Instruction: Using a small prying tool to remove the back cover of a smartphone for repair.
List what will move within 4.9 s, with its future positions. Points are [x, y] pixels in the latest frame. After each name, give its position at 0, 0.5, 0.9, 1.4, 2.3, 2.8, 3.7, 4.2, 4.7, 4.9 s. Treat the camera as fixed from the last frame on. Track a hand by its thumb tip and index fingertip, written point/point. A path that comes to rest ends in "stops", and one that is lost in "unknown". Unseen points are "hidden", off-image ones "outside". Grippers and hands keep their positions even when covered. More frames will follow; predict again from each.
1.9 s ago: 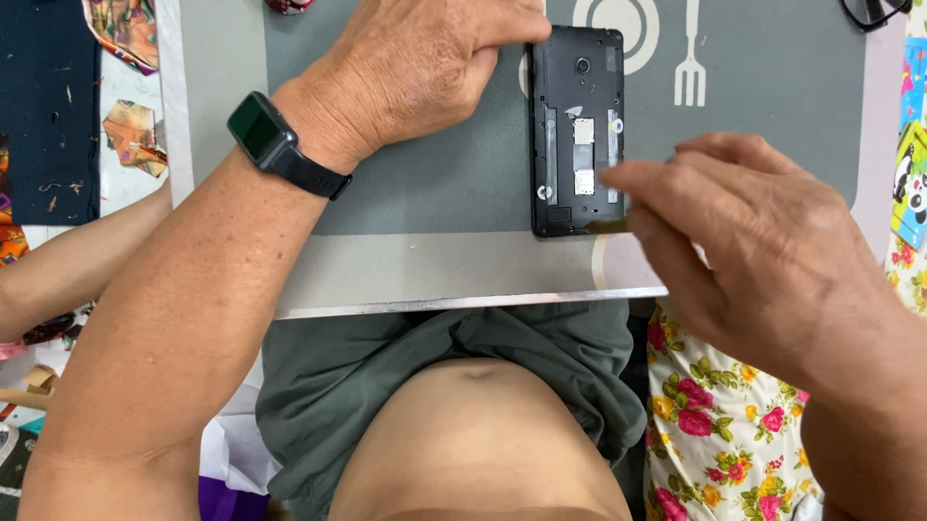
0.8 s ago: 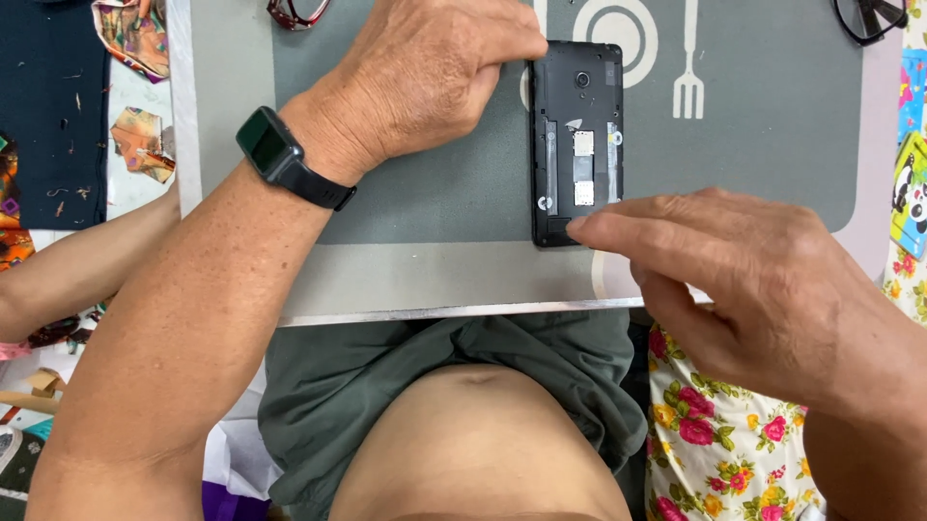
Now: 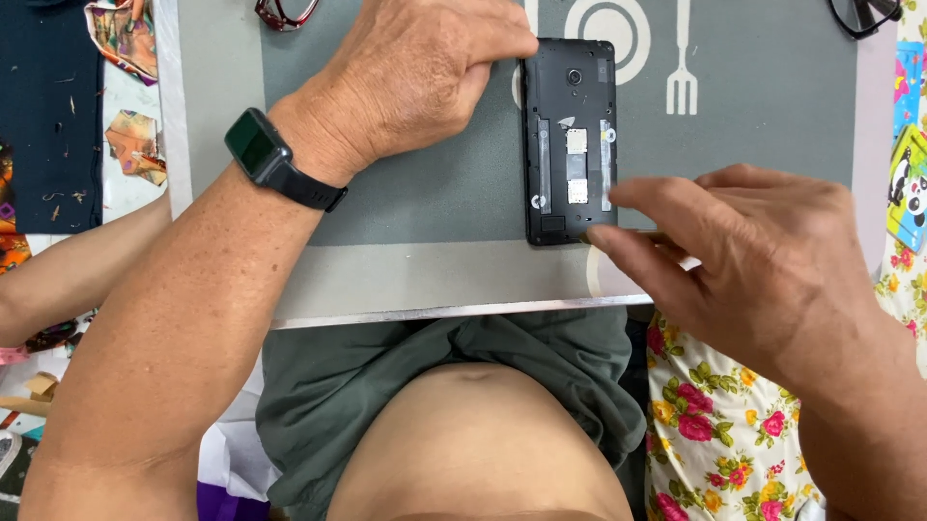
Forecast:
gold precision screwdriver: [652, 237] [617, 238] [627, 232] [623, 233] [612, 234] [606, 234] [618, 234] [617, 242] [614, 238] [606, 234]
left hand: [467, 45]/[513, 62] [480, 52]/[515, 64] [486, 49]/[528, 51] [481, 48]/[515, 65] [466, 50]/[522, 59] [469, 48]/[526, 56] [479, 68]/[536, 76] [493, 68]/[513, 85] [486, 65]/[514, 84] [487, 63]/[519, 82]
right hand: [594, 230]/[621, 205] [615, 264]/[576, 195] [617, 229]/[599, 194] [609, 238]/[593, 191] [633, 238]/[587, 185] [616, 225]/[595, 192] [592, 252]/[589, 186] [645, 250]/[588, 210] [638, 232]/[583, 201] [616, 229]/[589, 195]

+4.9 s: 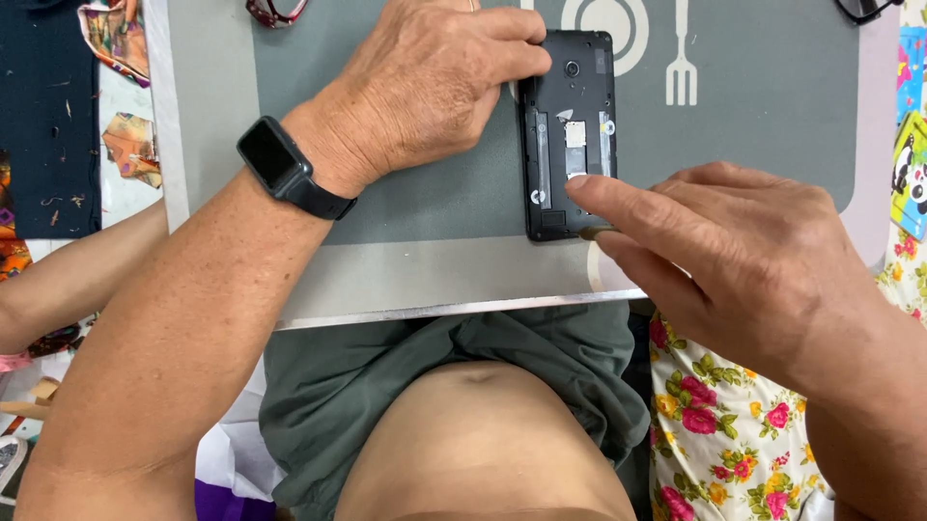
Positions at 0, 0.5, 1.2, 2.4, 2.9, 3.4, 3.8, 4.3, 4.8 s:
gold precision screwdriver: [605, 232] [630, 237] [605, 235] [814, 75] [750, 15] outside outside outside [719, 98]
left hand: [482, 60]/[515, 78] [480, 60]/[532, 70] [483, 62]/[534, 69] [478, 60]/[541, 63] stops
right hand: [615, 226]/[587, 192] [584, 238]/[599, 196] [630, 222]/[583, 193] [838, 75]/[863, 14] unknown

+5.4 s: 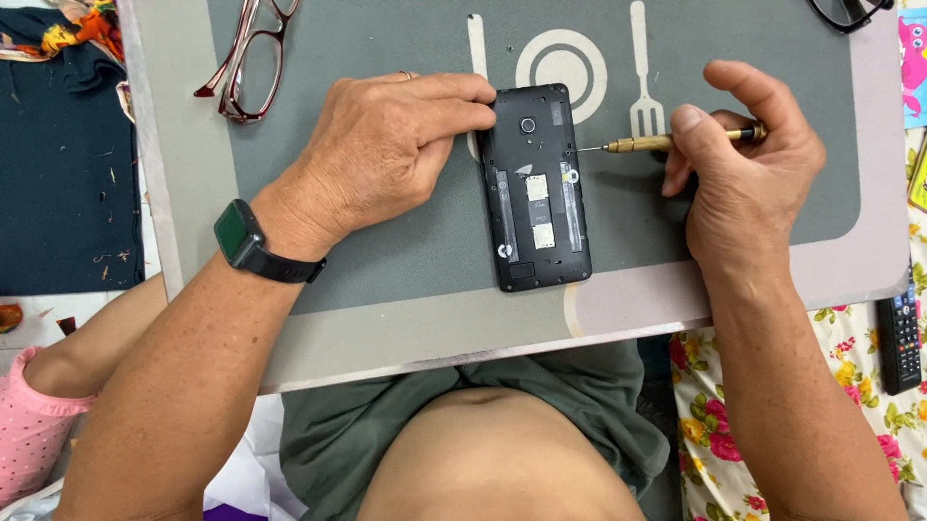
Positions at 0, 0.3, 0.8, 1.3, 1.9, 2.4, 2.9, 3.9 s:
gold precision screwdriver: [681, 140] [680, 142] [674, 143] [675, 143] [673, 146] [670, 147] [625, 114] [623, 114]
left hand: [436, 119]/[488, 122] [437, 119]/[489, 122] [437, 119]/[489, 122] [436, 120]/[489, 122] [436, 120]/[487, 123] [437, 119]/[487, 123] [435, 124]/[485, 122] [415, 155]/[471, 141]
right hand: [680, 113]/[703, 72] [677, 115]/[702, 74] [673, 121]/[703, 78] [672, 125]/[706, 75] [670, 134]/[706, 75] [667, 136]/[696, 72] [575, 114]/[570, 64] [635, 103]/[578, 41]

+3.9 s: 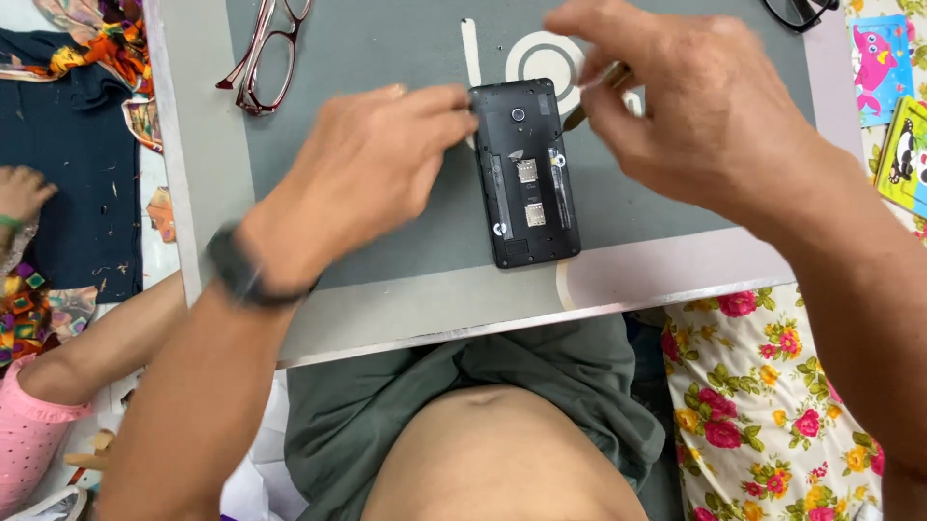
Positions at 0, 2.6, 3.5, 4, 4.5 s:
right hand: [610, 80]/[558, 26] [599, 69]/[566, 43] [585, 81]/[556, 30] [588, 97]/[603, 99] [589, 67]/[651, 91]

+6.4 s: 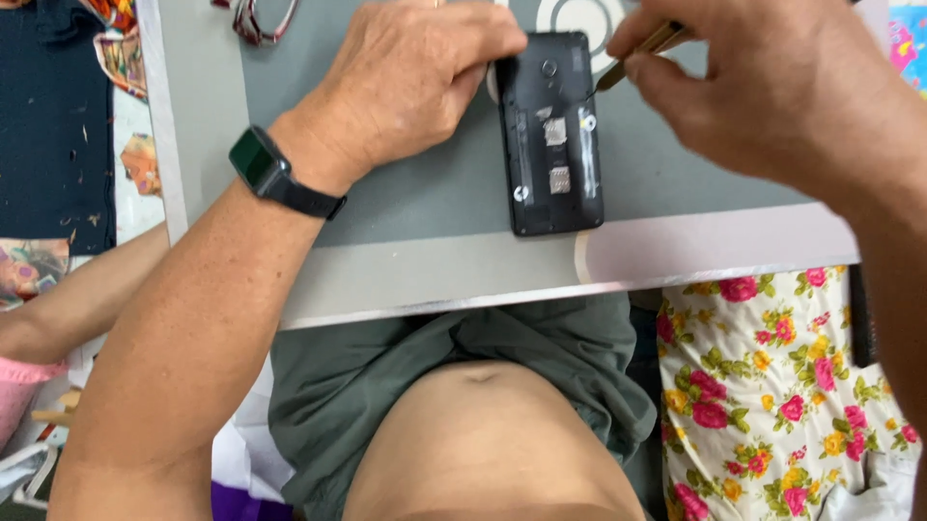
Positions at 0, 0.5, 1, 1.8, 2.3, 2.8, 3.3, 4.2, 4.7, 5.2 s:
gold precision screwdriver: [643, 49] [635, 60] [627, 70] [665, 41] [668, 45] [659, 46] [650, 47] hidden hidden [660, 41]

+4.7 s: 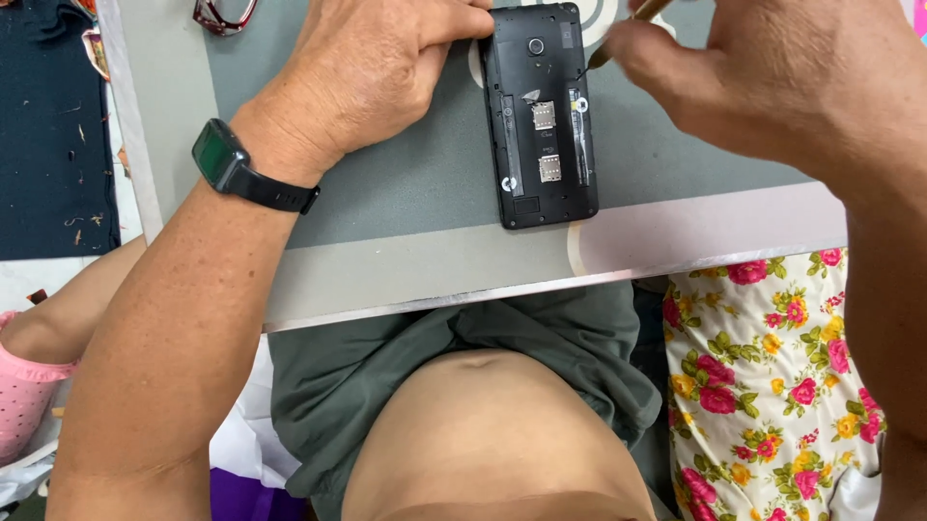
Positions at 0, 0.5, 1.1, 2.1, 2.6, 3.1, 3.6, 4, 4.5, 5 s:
gold precision screwdriver: hidden [644, 14] [642, 13] outside outside outside [676, 92] [671, 201] stops

